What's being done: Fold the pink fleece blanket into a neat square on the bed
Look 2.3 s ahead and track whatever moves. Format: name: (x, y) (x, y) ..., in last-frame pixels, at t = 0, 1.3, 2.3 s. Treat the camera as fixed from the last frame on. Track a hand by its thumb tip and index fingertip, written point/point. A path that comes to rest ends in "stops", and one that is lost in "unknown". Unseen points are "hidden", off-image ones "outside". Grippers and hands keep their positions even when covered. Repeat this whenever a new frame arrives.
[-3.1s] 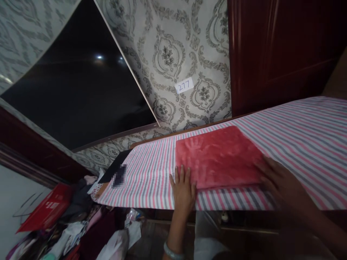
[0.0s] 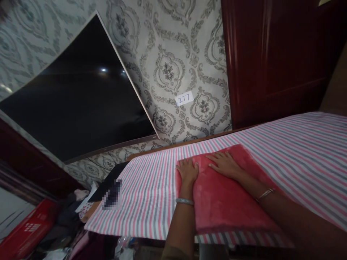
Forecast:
left hand: (196, 162)/(192, 159) (204, 171)/(196, 160) (187, 204)/(180, 190)
right hand: (209, 164)/(206, 156) (229, 168)/(224, 158) (275, 200)/(268, 181)

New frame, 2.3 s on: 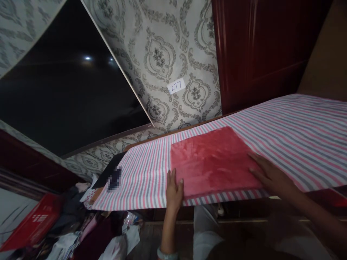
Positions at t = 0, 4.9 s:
pink fleece blanket: (211, 162) (218, 168)
left hand: (181, 179)/(175, 169) (174, 145)/(172, 149)

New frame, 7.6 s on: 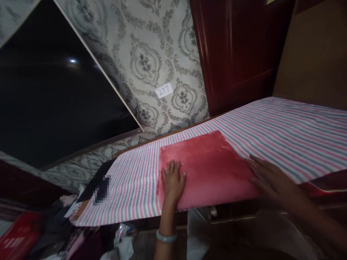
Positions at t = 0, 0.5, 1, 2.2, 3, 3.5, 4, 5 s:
left hand: (183, 174)/(180, 163) (160, 186)/(162, 186) (161, 189)/(163, 198) (153, 191)/(154, 193) (159, 188)/(158, 193) (158, 188)/(158, 193) (153, 188)/(156, 194) (155, 174)/(157, 183)
right hand: (254, 178)/(247, 162) (233, 180)/(225, 169) (234, 180)/(226, 173) (252, 179)/(251, 181) (251, 179)/(245, 180) (246, 179)/(241, 174) (251, 172)/(249, 175) (242, 165)/(237, 160)

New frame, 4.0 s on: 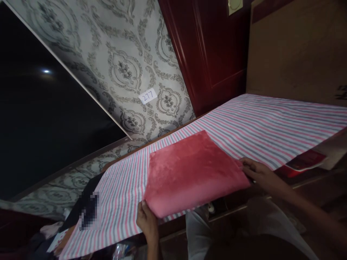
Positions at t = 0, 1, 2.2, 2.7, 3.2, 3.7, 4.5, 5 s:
left hand: (145, 200)/(149, 206) (146, 184)/(149, 193) (153, 155)/(154, 160) (152, 157)/(155, 160) (153, 159)/(154, 161) (150, 206)/(149, 206) unknown
right hand: (234, 168)/(234, 170) (226, 162)/(222, 157) (197, 133)/(201, 137) (201, 135)/(204, 139) (215, 142)/(211, 142) (246, 182)/(239, 180) (246, 185)/(246, 186) unknown

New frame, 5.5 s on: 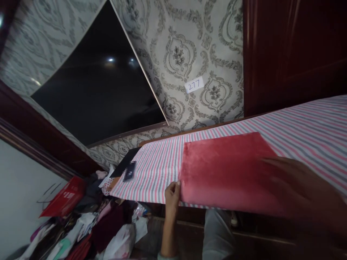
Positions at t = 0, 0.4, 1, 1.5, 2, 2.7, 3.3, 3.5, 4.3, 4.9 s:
pink fleece blanket: (233, 171) (233, 172) (227, 170) (228, 172) (228, 173) (224, 172) (224, 170) (224, 171) (235, 173) (235, 173)
left hand: (180, 181)/(180, 191) (178, 179)/(179, 180) (185, 179)/(183, 174) (187, 181)/(187, 188) (187, 178)/(187, 183) (188, 181)/(191, 184) (184, 179)/(189, 182) (182, 177)/(187, 182) (206, 149)/(199, 139) (200, 145)/(197, 145)

